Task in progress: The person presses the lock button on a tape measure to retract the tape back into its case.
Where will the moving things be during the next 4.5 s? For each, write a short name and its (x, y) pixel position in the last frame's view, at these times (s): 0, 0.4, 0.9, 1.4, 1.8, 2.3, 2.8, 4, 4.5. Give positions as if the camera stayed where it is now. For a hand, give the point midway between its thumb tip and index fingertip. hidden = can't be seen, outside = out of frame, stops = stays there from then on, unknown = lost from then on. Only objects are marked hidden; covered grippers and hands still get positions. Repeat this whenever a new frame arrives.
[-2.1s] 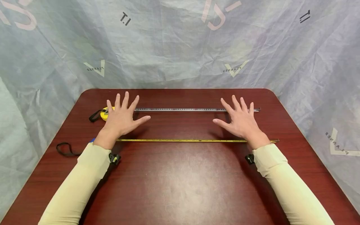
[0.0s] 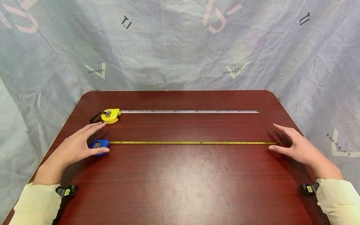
blue tape measure: (100, 147) (100, 147) (100, 147) (99, 147) (99, 147) (97, 144) (94, 138) (89, 129) (91, 128)
left hand: (106, 137) (107, 140) (108, 143) (109, 144) (109, 144) (106, 142) (103, 136) (100, 128) (101, 126)
right hand: (274, 137) (271, 142) (270, 143) (271, 143) (275, 143) (276, 141) (280, 134) (290, 117) (290, 116)

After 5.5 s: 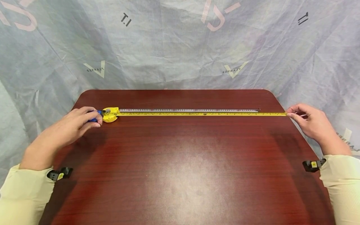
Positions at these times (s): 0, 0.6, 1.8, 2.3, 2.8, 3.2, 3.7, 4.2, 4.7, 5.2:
blue tape measure: (93, 119) (92, 121) (96, 119) (100, 120) (105, 121) (108, 121) (113, 122) (121, 122) (129, 122) (139, 121)
left hand: (99, 127) (100, 128) (103, 121) (107, 122) (111, 123) (114, 123) (120, 123) (129, 123) (137, 123) (146, 121)
right hand: (289, 114) (289, 114) (286, 115) (279, 115) (268, 114) (261, 114) (251, 114) (240, 115) (232, 115) (222, 116)

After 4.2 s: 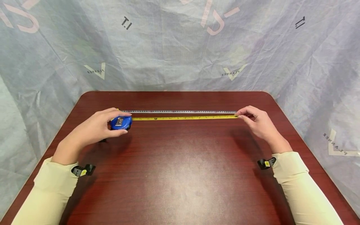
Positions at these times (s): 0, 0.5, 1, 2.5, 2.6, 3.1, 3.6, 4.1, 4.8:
blue tape measure: (121, 123) (129, 123) (138, 122) (160, 122) (161, 122) (166, 122) (169, 123) stops
left hand: (129, 124) (137, 124) (146, 123) (167, 123) (168, 123) (173, 124) (177, 124) stops
right hand: (238, 117) (230, 117) (221, 117) (198, 118) (196, 118) (190, 119) stops

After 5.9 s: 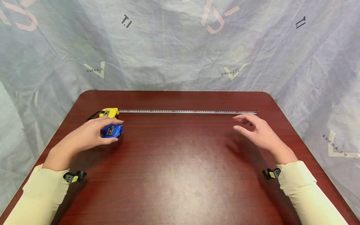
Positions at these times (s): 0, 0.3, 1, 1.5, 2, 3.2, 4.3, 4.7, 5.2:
blue tape measure: (112, 131) (104, 136) (101, 145) stops
yellow tape measure: (109, 114) (109, 114) (109, 114) (109, 114) (109, 114) (107, 116) (91, 110) stops
left hand: (119, 131) (111, 136) (108, 145) (108, 137) (111, 110) (112, 115) (99, 115) (98, 117) (97, 118)
right hand: (235, 124) (243, 124) (254, 124) (255, 120) (257, 107) (258, 116) (278, 107) (282, 108) (281, 107)

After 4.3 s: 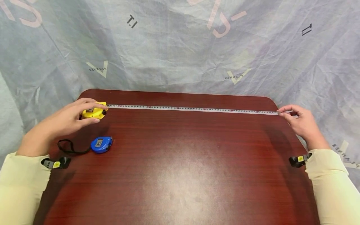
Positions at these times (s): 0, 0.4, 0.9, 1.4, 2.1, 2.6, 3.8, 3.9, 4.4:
yellow tape measure: (95, 111) (94, 112) (94, 111) (95, 112) (95, 114) (96, 118) (112, 117) (113, 117) (122, 116)
left hand: (102, 116) (101, 118) (100, 119) (100, 122) (102, 115) (104, 119) (120, 119) (121, 119) (130, 118)
right hand: (281, 112) (284, 113) (284, 113) (284, 113) (283, 114) (283, 115) (263, 116) (262, 116) (252, 115)

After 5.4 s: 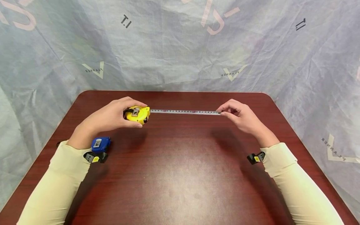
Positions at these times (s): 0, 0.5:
right hand: (221, 113) (211, 112)

